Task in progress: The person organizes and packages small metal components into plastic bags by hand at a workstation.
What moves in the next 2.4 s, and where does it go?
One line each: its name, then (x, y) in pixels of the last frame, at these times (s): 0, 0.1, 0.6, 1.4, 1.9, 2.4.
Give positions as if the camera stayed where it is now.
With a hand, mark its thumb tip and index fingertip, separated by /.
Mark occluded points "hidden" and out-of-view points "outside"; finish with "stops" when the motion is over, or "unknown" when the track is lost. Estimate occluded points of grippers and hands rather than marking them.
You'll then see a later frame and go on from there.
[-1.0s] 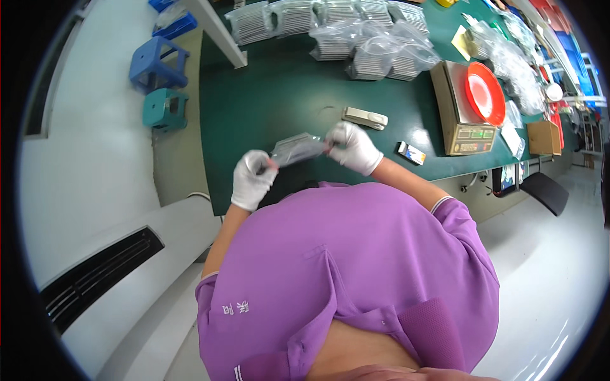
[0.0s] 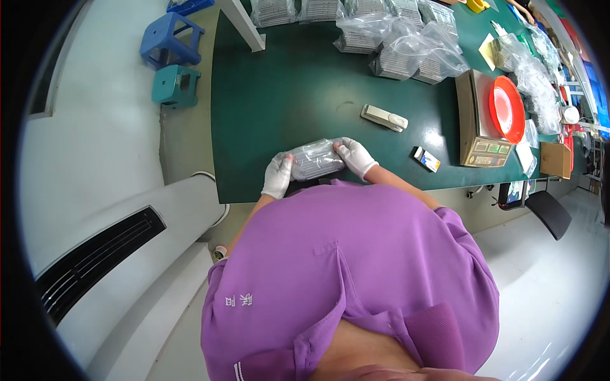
left hand: (291, 159)/(295, 164) (289, 156)/(294, 160) (314, 152)/(307, 143) (306, 176)/(305, 159) (295, 173)/(293, 167) (312, 165)/(307, 161)
right hand: (333, 146)/(331, 149) (330, 143)/(328, 146) (337, 141)/(334, 146) (332, 157)/(330, 152) (338, 146)/(338, 148) (372, 122)/(381, 110)

